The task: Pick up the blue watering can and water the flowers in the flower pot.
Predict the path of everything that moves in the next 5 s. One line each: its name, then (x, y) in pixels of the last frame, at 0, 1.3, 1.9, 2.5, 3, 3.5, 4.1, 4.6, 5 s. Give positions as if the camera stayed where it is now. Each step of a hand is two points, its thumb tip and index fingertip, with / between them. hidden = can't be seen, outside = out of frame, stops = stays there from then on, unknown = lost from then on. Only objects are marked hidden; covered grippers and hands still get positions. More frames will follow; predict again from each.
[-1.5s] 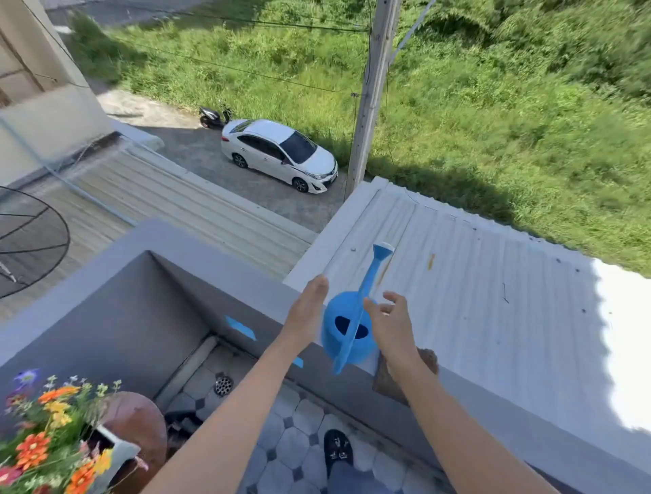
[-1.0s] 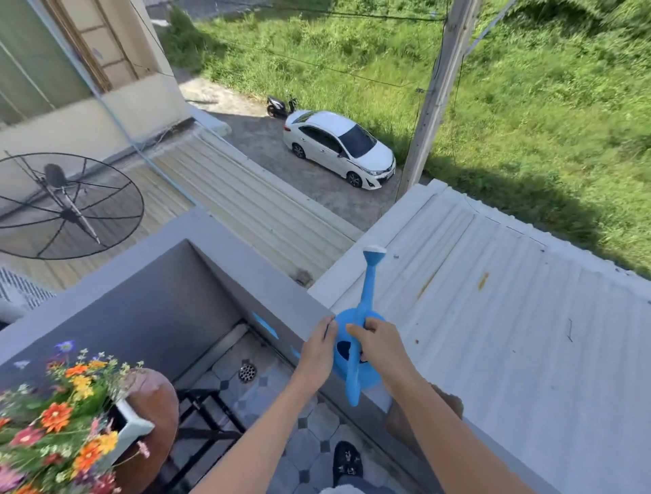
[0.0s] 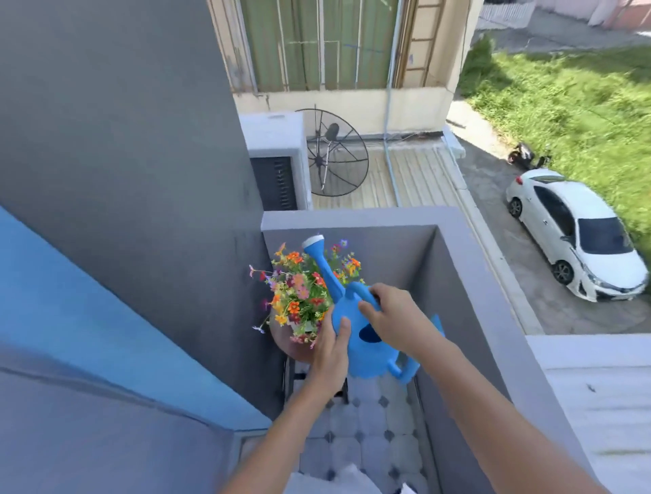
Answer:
blue watering can: (366, 334) (371, 347) (402, 341) (376, 326) (364, 330) (366, 345) (393, 366) (424, 372) (414, 355)
left hand: (351, 312)/(345, 298) (341, 294)/(346, 313) (374, 289)/(381, 303) (354, 280)/(363, 306) (336, 288)/(343, 309) (336, 300)/(336, 314) (360, 314)/(359, 332) (391, 316)/(377, 314) (386, 300)/(381, 310)
right hand: (363, 302)/(370, 312) (358, 271)/(363, 272) (393, 267)/(395, 267) (365, 257)/(373, 262) (347, 259)/(356, 262) (351, 269)/(358, 271) (374, 284)/(381, 288) (401, 291)/(412, 300) (396, 277)/(407, 285)

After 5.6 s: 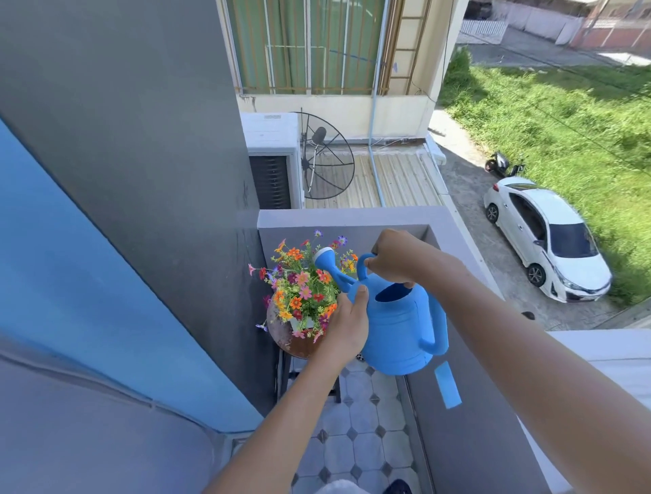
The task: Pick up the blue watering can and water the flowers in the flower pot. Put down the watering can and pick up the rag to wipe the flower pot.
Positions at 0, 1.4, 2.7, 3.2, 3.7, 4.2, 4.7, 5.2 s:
blue watering can: (396, 324) (380, 332) (417, 325) (521, 342) (535, 354) (537, 357) stops
left hand: (367, 281)/(364, 296) (345, 295)/(340, 305) (412, 295)/(404, 296) (531, 319)/(511, 322) (544, 332)/(536, 332) (535, 332)/(535, 334) outside outside
right hand: (378, 257)/(390, 263) (358, 266)/(373, 270) (438, 289)/(436, 301) (561, 309)/(550, 311) (570, 337)/(564, 338) (568, 341)/(558, 343) (639, 436)/(631, 436) outside

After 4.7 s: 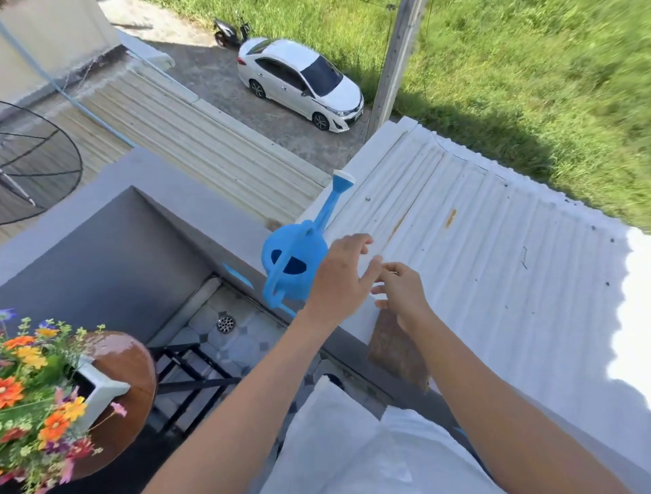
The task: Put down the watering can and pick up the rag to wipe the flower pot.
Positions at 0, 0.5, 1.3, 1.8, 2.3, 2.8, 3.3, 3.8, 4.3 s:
white pot of colorful flowers: (51, 399) (51, 399) (51, 399) (51, 399) (34, 413) (21, 421) outside outside outside
brown rag: (397, 348) (409, 350) (248, 394) (119, 422) (135, 350) (119, 342) (3, 296) outside outside
left hand: (376, 255)/(369, 242) (395, 348)/(377, 341) (231, 354)/(240, 351) (109, 407)/(124, 402) (87, 386)/(117, 379) (71, 406)/(78, 400) (4, 402)/outside outside outside
right hand: (376, 270)/(374, 271) (419, 344)/(417, 336) (280, 343)/(268, 365) (161, 367)/(151, 368) (168, 319)/(162, 322) (127, 335)/(148, 316) (38, 291)/(29, 290) outside (35, 352)/(28, 350)

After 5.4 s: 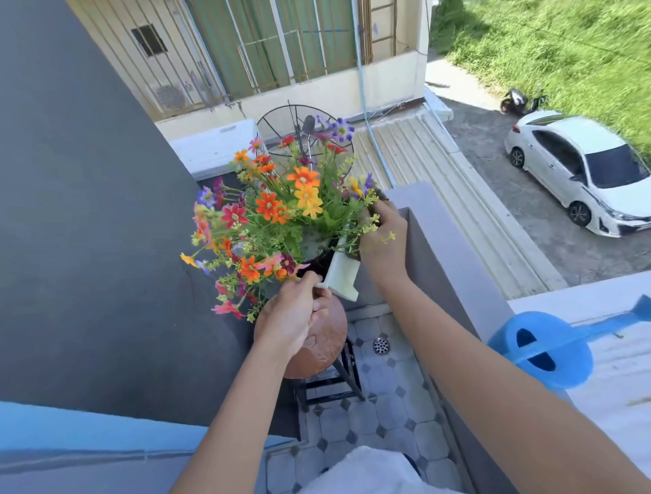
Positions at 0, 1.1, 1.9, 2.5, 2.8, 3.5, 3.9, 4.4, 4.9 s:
white pot of colorful flowers: (295, 229) (306, 237) (324, 212) (294, 221) (301, 227) (290, 221) (295, 222) (301, 228) (317, 233)
brown rag: (374, 204) (385, 266) (376, 240) (346, 253) (367, 213) (356, 223) (367, 254) (377, 208) (390, 267)
left hand: (317, 279)/(320, 286) (271, 271)/(259, 276) (306, 273)/(314, 289) (313, 264)/(316, 272) (320, 269)/(322, 276) (319, 268)/(323, 275) (314, 266)/(314, 270) (293, 273)/(290, 280) (270, 263)/(266, 274)
right hand: (364, 219)/(356, 218) (362, 232)/(363, 234) (355, 222)/(374, 229) (341, 236)/(334, 236) (363, 207)/(358, 217) (354, 220)/(356, 206) (363, 250)/(369, 239) (376, 190)/(369, 183) (372, 227)/(362, 228)

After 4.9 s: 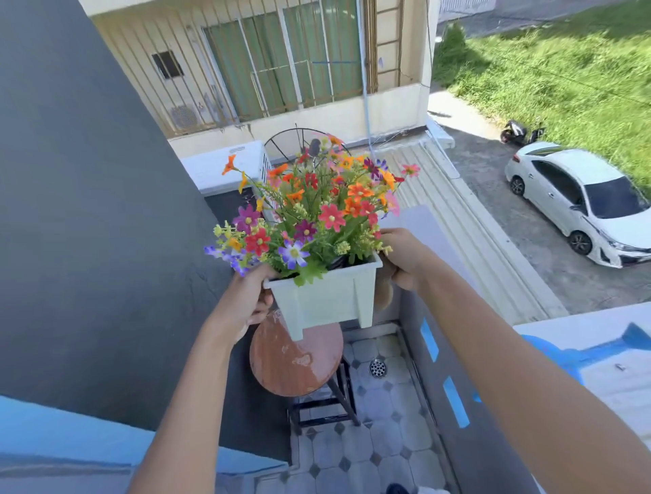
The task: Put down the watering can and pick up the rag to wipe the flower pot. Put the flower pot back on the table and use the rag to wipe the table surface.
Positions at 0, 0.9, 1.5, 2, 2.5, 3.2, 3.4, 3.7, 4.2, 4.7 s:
white pot of colorful flowers: (315, 250) (321, 241) (308, 229) (306, 236) (303, 233) (249, 263) (247, 257) (236, 238) (236, 242) (232, 232)
brown rag: (384, 285) (361, 274) (349, 274) (352, 265) (335, 298) (315, 321) (301, 331) (275, 348) (301, 330) (297, 337)
left hand: (270, 276)/(265, 287) (329, 281)/(329, 301) (308, 277)/(316, 287) (308, 278)/(312, 291) (299, 283)/(304, 294) (243, 299)/(241, 301) (240, 289)/(237, 292) (234, 271)/(232, 271) (230, 273)/(229, 273) (226, 255)/(227, 256)
right hand: (368, 246)/(359, 246) (345, 266)/(360, 266) (337, 280)/(337, 266) (352, 258)/(358, 242) (331, 296)/(330, 285) (314, 314)/(316, 305) (300, 331)/(304, 320) (280, 359)/(271, 345) (305, 345)/(298, 331) (298, 354)/(295, 342)

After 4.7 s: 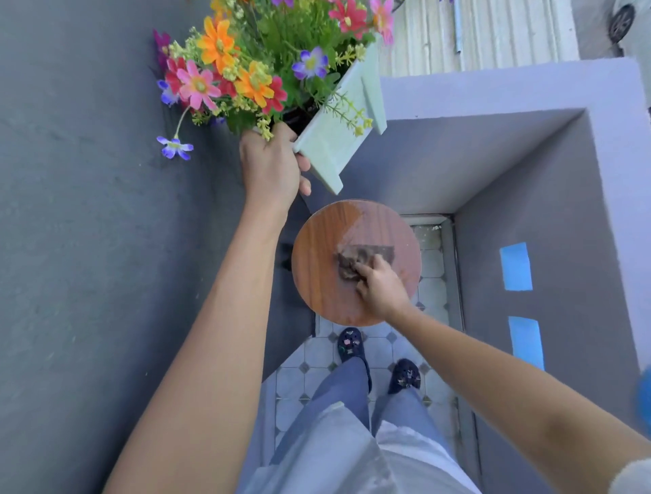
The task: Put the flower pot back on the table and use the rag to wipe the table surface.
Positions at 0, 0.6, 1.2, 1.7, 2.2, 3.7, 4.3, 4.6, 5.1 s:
white pot of colorful flowers: (295, 81) (299, 71) (300, 81) (302, 87) (307, 86) (327, 108) (346, 184) (348, 231) (362, 249)
brown rag: (362, 260) (360, 213) (351, 199) (361, 196) (315, 270) (371, 299) (431, 277) (443, 295) (490, 313)
left hand: (281, 137)/(283, 141) (283, 118)/(283, 119) (283, 119)/(287, 122) (288, 125)/(292, 130) (293, 128)/(298, 133) (316, 152)/(325, 157) (334, 239)/(331, 237) (353, 280)/(368, 293) (399, 299)/(421, 310)
right hand: (363, 284)/(357, 264) (355, 237)/(353, 222) (349, 217)/(347, 208) (359, 216)/(357, 202) (330, 293)/(316, 272) (371, 331)/(361, 311) (437, 287)/(435, 273) (445, 306)/(450, 293) (484, 324)/(491, 315)

